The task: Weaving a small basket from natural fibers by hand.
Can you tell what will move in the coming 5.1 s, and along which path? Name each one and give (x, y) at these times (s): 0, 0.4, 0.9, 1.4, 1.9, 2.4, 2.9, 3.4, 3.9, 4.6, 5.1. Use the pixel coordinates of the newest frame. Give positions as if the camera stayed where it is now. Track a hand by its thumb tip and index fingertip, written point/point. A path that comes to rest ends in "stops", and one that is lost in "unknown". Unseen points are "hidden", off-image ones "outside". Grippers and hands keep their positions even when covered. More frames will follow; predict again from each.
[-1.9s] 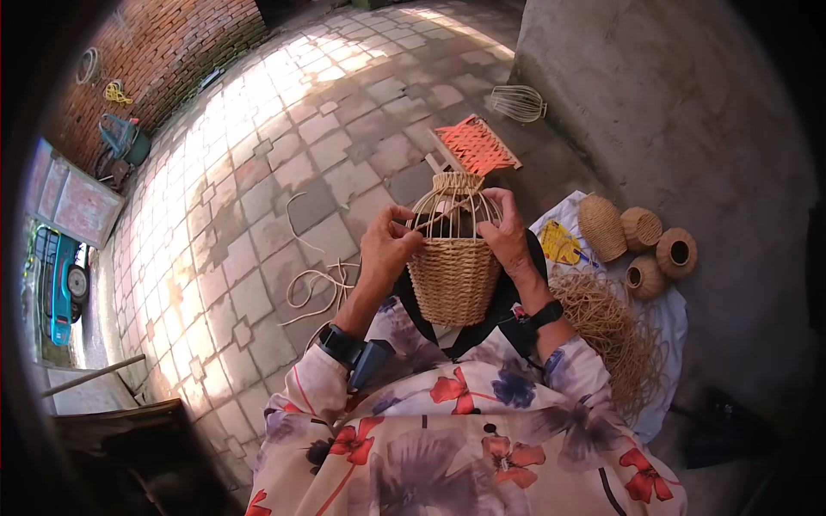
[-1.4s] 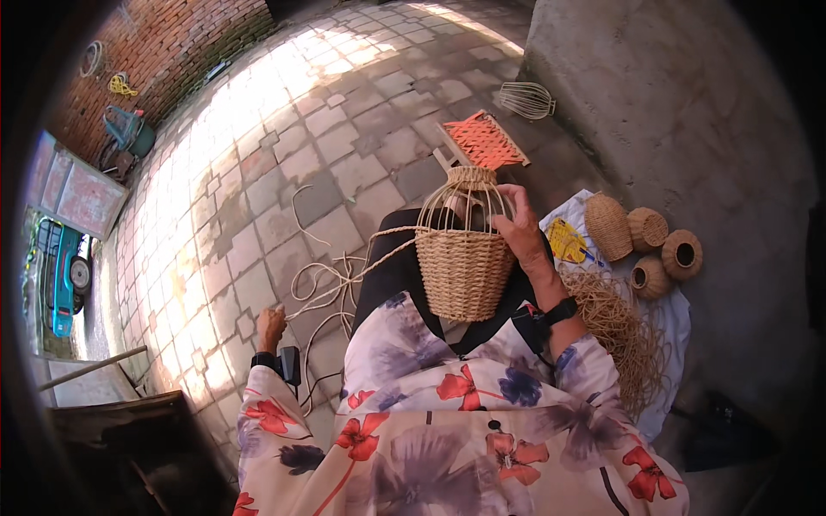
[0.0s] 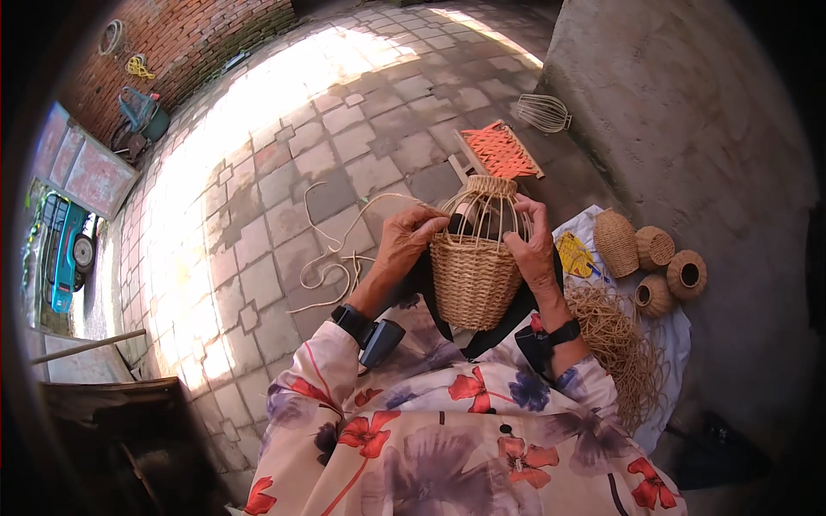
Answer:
long fiber weaving strand: (365, 210) (374, 233) (367, 230) (374, 226) (377, 224) (410, 225) (448, 188) (447, 193) (447, 187) (448, 188) (453, 191)
left hand: (440, 218)/(442, 221) (442, 223)/(439, 206) (432, 229)/(428, 235) (436, 227)/(435, 233) (430, 226)/(431, 232) (399, 217)/(393, 219) (457, 202)/(455, 207) (448, 195)/(449, 203) (443, 185)/(445, 188) (438, 185)/(440, 188) (457, 207)/(455, 201)
right hand: (511, 234)/(519, 209) (513, 235)/(520, 209) (526, 235)/(532, 211) (515, 212)/(526, 198) (498, 216)/(510, 196) (498, 228)/(509, 202) stops

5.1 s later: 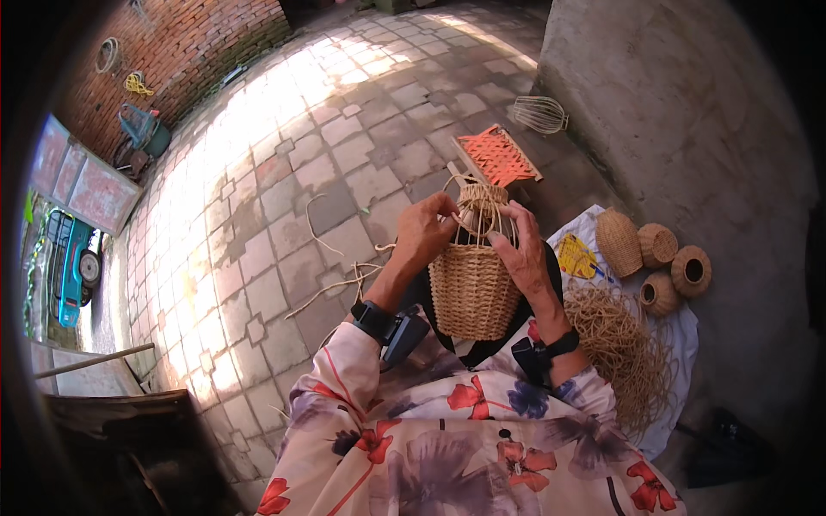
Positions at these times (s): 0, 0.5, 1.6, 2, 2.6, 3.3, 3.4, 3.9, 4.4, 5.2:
long fiber weaving strand: (449, 200) (381, 259) (414, 197) (365, 268) (346, 269) (378, 241) (346, 261) (347, 253) (374, 259) (395, 210)
left hand: (453, 216)/(451, 210) (351, 263)/(346, 255) (420, 228)/(417, 223) (324, 280)/(317, 284) (274, 299)/(269, 305) (369, 243)/(366, 246) (307, 265)/(305, 264) (413, 244)/(416, 246) (424, 257)/(438, 250) (455, 213)/(464, 215)
right hand: (493, 237)/(506, 210) (499, 239)/(511, 213) (494, 235)/(506, 211) (491, 234)/(502, 209) (493, 235)/(505, 213) (493, 235)/(507, 213) (493, 234)/(506, 212) (492, 235)/(505, 212) (484, 234)/(497, 211) (501, 218)/(498, 209)

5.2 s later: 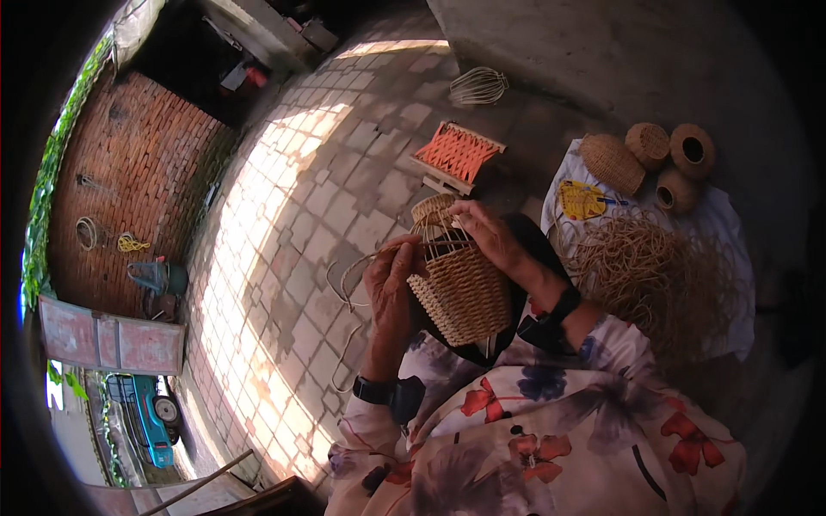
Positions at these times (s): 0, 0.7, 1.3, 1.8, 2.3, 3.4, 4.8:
long fiber weaving strand: (355, 268) (372, 213) (408, 256) (428, 225) (429, 227) (375, 312) (376, 317)
left hand: (404, 245)/(417, 239) (449, 217)/(447, 212) (401, 274)/(403, 262) (418, 238)/(416, 228) (417, 243)/(417, 222) (353, 317)/(355, 322) (431, 275)/(429, 268)
right hand: (461, 218)/(456, 210) (455, 231)/(455, 200) (459, 229)/(459, 206) (462, 227)/(462, 207) (461, 228)/(462, 209) (465, 228)/(462, 208) (442, 257)/(439, 227)

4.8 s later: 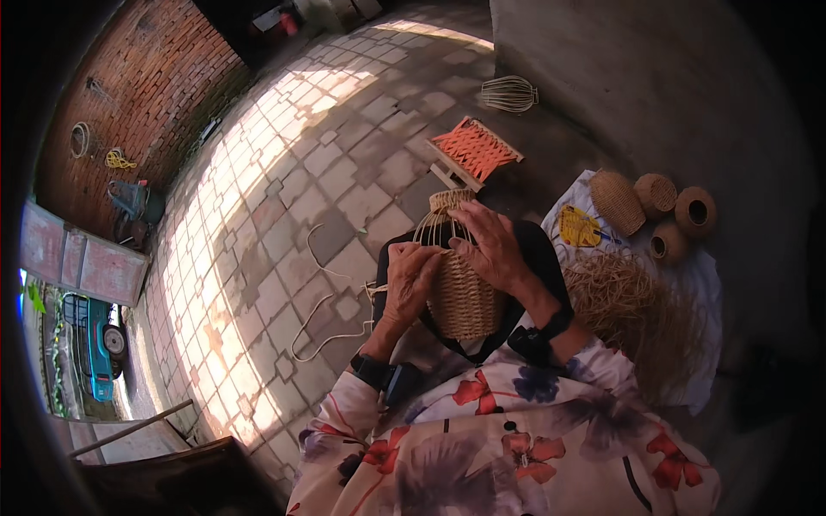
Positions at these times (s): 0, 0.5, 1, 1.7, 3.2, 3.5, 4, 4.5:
long fiber weaving strand: (369, 289) (365, 290) (357, 292) (379, 264) (391, 230) (394, 224) (407, 248) (400, 253)
left hand: (437, 259)/(435, 251) (427, 281)/(425, 274) (433, 252)/(431, 249) (408, 246)/(420, 249) (443, 240)/(433, 217) (415, 256)/(412, 251) (408, 255)/(406, 259) (401, 263)/(401, 271)

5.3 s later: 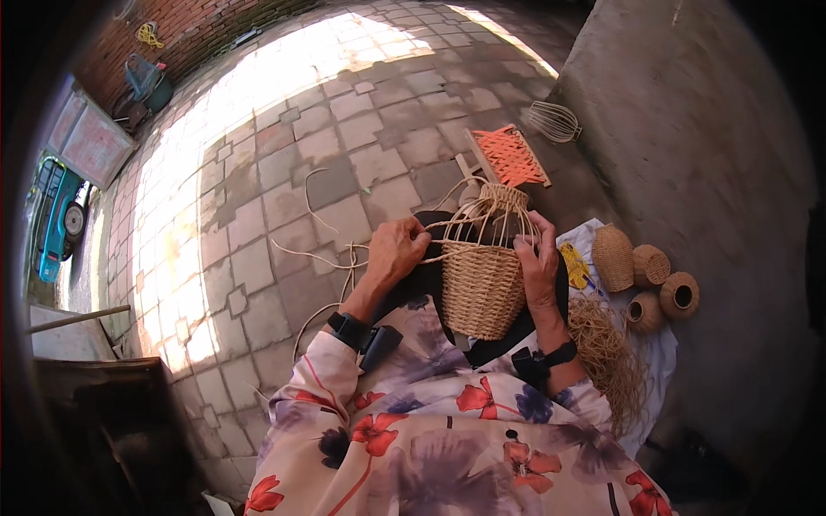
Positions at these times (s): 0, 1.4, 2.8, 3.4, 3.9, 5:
partly woven basket: (487, 270) (486, 266) (497, 268) (501, 269) stops
long fiber weaving strand: (434, 232) (428, 261) (416, 245) (424, 244) (381, 247) (357, 269)
left hand: (426, 236)/(416, 236) (451, 220)/(448, 205) (437, 212)/(432, 214) (437, 220)/(429, 211) (367, 226)/(368, 215) (317, 242)/(315, 228)
right hand: (519, 242)/(530, 217) (524, 239)/(536, 216) (551, 248)/(554, 226) (558, 252)/(557, 229) stops

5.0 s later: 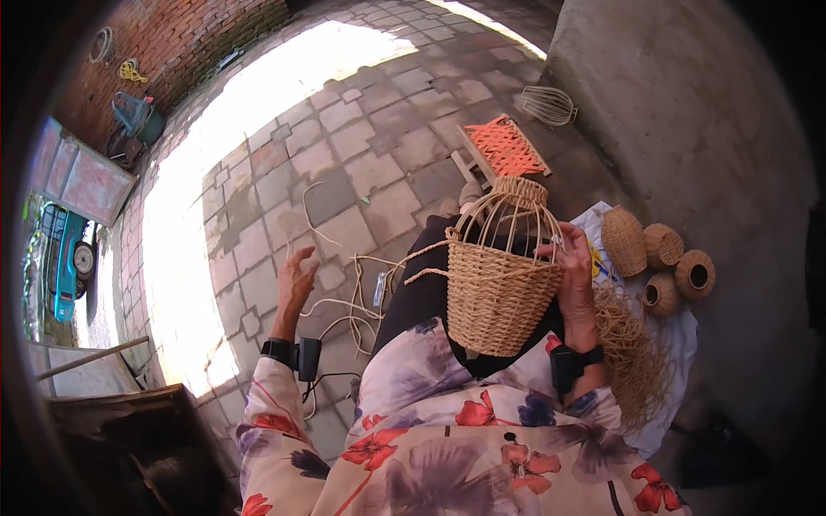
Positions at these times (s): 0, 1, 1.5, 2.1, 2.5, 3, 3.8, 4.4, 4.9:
partly woven basket: (502, 275) (498, 270) (485, 266) (483, 266) (484, 269) (483, 265) (488, 270) (487, 268) (480, 273)
long fiber weaving strand: (359, 284) (396, 249) (408, 244) (413, 205) (473, 146) (433, 225) (494, 210) (433, 226) (426, 225)
left hand: (316, 263)/(312, 249) (392, 247)/(386, 243) (447, 251)/(461, 238) (444, 228)/(446, 228) (495, 219)/(495, 207) (439, 243)/(438, 235) (476, 227)/(476, 208) (440, 235)/(436, 236) (438, 236)/(436, 234)
right hand: (561, 251)/(560, 225) (553, 247)/(557, 219) (510, 243)/(523, 213) (504, 233)/(517, 213) (501, 241)/(520, 209) (499, 230)/(520, 205) (517, 249)/(524, 216) (536, 244)/(528, 214) (508, 254)/(507, 226)

